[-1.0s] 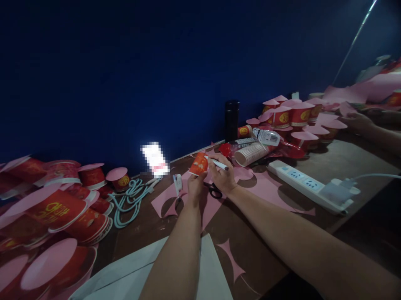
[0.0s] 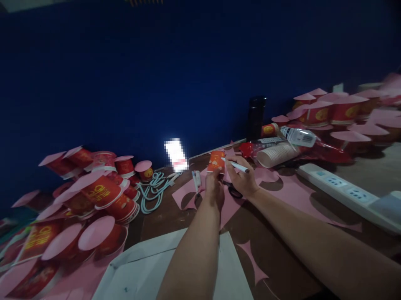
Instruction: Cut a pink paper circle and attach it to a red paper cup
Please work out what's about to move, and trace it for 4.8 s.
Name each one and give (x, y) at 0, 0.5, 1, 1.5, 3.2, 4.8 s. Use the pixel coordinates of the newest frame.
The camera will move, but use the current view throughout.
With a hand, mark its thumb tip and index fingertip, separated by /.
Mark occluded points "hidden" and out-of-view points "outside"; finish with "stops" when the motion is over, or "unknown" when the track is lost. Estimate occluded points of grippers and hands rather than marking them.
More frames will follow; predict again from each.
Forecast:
left hand: (223, 167)/(220, 164) (219, 166)/(217, 166) (220, 166)/(218, 166) (222, 167)/(220, 167) (209, 167)/(209, 165) (217, 171)/(215, 164)
right hand: (228, 163)/(226, 160) (225, 166)/(224, 164) (224, 166)/(222, 166) (223, 168)/(221, 168) (234, 159)/(229, 155) (230, 163)/(225, 155)

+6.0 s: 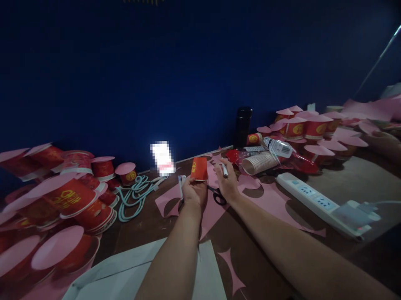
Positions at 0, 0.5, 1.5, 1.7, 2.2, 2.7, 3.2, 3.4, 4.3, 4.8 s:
red paper cup: (199, 169) (219, 167) (202, 183) (203, 181) (201, 180) (200, 182) (196, 175) (187, 170) (181, 182) (181, 182)
white marker pen: (224, 170) (230, 169) (211, 179) (213, 179) (213, 178) (210, 180) (207, 173) (196, 169) (190, 178) (189, 179)
small white glue tube: (182, 184) (182, 184) (167, 187) (159, 193) (145, 203) stops
left hand: (195, 177)/(193, 166) (207, 172)/(211, 174) (168, 195)/(164, 192) (157, 196)/(152, 192) (189, 198)/(184, 198) (171, 216)/(167, 221) (166, 178)/(168, 178) (163, 172)/(167, 170) stops
right hand: (216, 166)/(218, 160) (217, 164)/(225, 158) (199, 186)/(203, 170) (199, 185)/(204, 169) (197, 186)/(203, 168) (197, 185)/(202, 169) (191, 179)/(199, 162) (182, 178)/(190, 161) (178, 187)/(183, 170) (179, 187)/(182, 170)

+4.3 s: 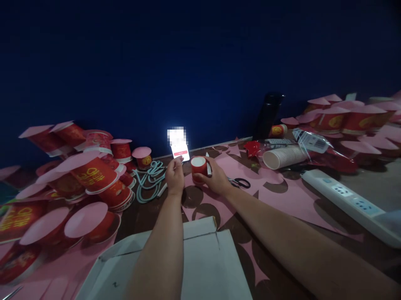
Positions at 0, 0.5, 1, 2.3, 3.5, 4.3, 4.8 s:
white marker pen: (209, 167) (208, 167) (208, 167) (220, 170) (206, 184) (215, 177) (221, 169)
left hand: (178, 158)/(183, 158) (180, 159)/(184, 157) (198, 163)/(200, 160) (201, 168)/(202, 164) stops
right hand: (196, 175)/(201, 158) (197, 174)/(200, 158) (198, 175)/(201, 158) (215, 168)/(212, 163) (201, 186)/(198, 185) (211, 180)/(209, 180) (214, 173)/(216, 179)

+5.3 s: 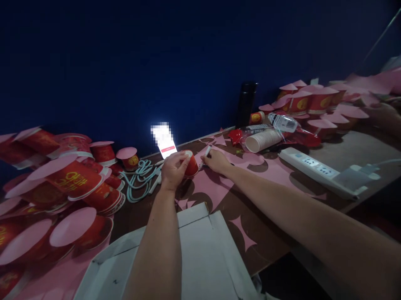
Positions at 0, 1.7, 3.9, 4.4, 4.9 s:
red paper cup: (190, 164) (190, 163) (191, 162) (194, 161) (176, 151)
white marker pen: (207, 152) (199, 145) (210, 144) (215, 155) (219, 154)
left hand: (189, 158)/(189, 156) (182, 155)/(189, 155) (183, 156)/(189, 156) (191, 160)/(188, 155) (171, 154)/(164, 146)
right hand: (203, 156)/(205, 159) (194, 149)/(196, 152) (205, 146)/(202, 144) (214, 165)/(211, 163) (216, 162)/(212, 155)

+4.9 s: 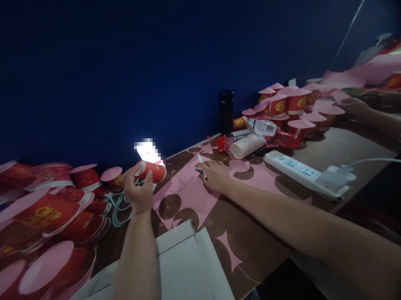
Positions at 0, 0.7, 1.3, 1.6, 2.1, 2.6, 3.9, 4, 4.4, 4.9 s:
red paper cup: (152, 172) (156, 177) (164, 169) (183, 148) stops
white marker pen: (202, 166) (199, 172) (198, 173) (198, 173) (198, 163) (212, 159) (214, 158) (214, 158) hidden hidden
black-handled scissors: (195, 181) (195, 181) (195, 181) (195, 181) (195, 181) (195, 181) (198, 184) (194, 182) (188, 158) (187, 166)
pink paper sheet with circular cutouts: (196, 187) (196, 187) (196, 187) (196, 187) (196, 187) (196, 187) (195, 195) (195, 193) (181, 177) (200, 186)
left hand: (151, 172)/(144, 165) (159, 174)/(153, 166) (156, 175)/(160, 172) (153, 180)/(159, 172) (161, 185)/(166, 179) (163, 183)/(165, 183) (172, 179)/(173, 184) (174, 179)/(175, 186) (157, 167)/(160, 166) (189, 183)/(191, 178)
right hand: (200, 174)/(197, 167) (198, 179)/(192, 172) (197, 180)/(192, 174) (198, 180)/(192, 174) (198, 170)/(191, 162) (212, 162)/(207, 156) (218, 183)/(210, 173) (216, 182)/(208, 172) (210, 165)/(204, 155) (203, 174)/(198, 163)

